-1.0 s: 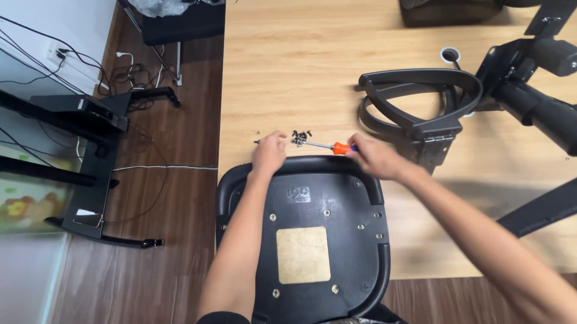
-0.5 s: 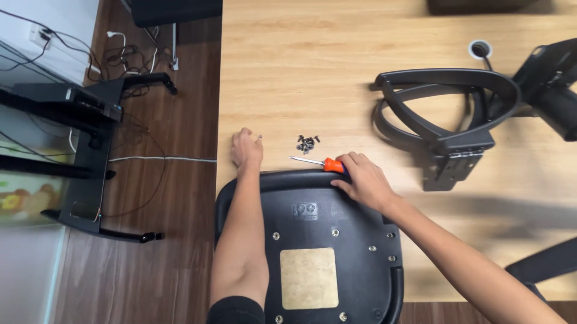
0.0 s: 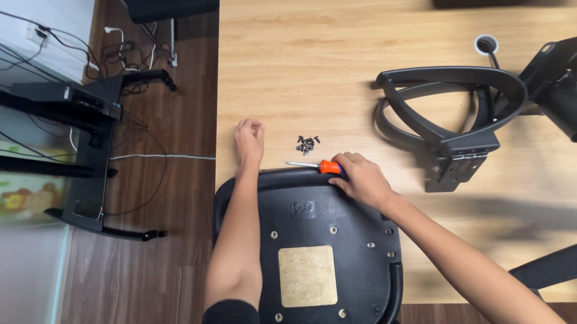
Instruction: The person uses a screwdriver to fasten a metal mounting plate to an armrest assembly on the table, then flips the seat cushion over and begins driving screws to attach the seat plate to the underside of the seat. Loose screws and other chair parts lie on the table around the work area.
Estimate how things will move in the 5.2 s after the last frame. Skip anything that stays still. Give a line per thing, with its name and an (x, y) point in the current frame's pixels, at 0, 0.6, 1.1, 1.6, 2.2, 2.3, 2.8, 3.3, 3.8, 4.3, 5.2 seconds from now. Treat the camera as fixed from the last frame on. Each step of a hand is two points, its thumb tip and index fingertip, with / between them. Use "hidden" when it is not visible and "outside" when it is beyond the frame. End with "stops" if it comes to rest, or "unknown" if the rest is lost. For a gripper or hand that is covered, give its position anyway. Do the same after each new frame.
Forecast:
orange and blue screwdriver: (328, 167) (317, 179) (294, 239) (280, 272) (280, 275) (276, 271) (272, 262) (267, 245) (272, 224) (273, 235) (257, 247)
small screw: hidden hidden hidden (264, 259) (261, 266) (258, 257) (263, 244) hidden hidden hidden hidden
left hand: (262, 127)/(259, 125) (258, 167)/(256, 164) (258, 224)/(257, 218) (268, 261)/(269, 251) (262, 264)/(265, 254) (257, 251)/(259, 243) (265, 242)/(265, 234) (272, 232)/(272, 224) (266, 226)/(266, 221) (260, 222)/(264, 215) (257, 233)/(255, 224)
right hand: (332, 181)/(335, 163) (329, 193)/(327, 173) (310, 247)/(306, 230) (296, 281)/(287, 262) (294, 286)/(285, 263) (292, 281)/(282, 258) (286, 272)/(277, 249) (276, 251)/(272, 232) (281, 224)/(276, 214) (283, 240)/(278, 223) (269, 254)/(262, 235)

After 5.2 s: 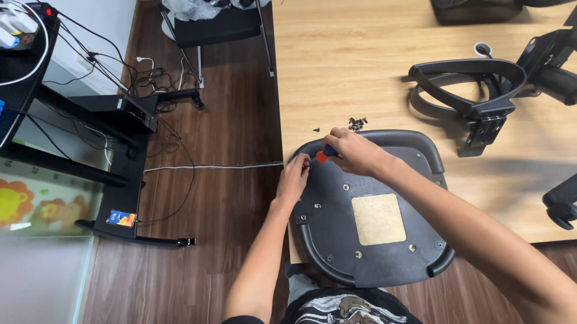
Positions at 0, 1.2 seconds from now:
orange and blue screwdriver: (322, 157) (309, 157)
right hand: (333, 161)/(326, 146) (309, 161)/(312, 147)

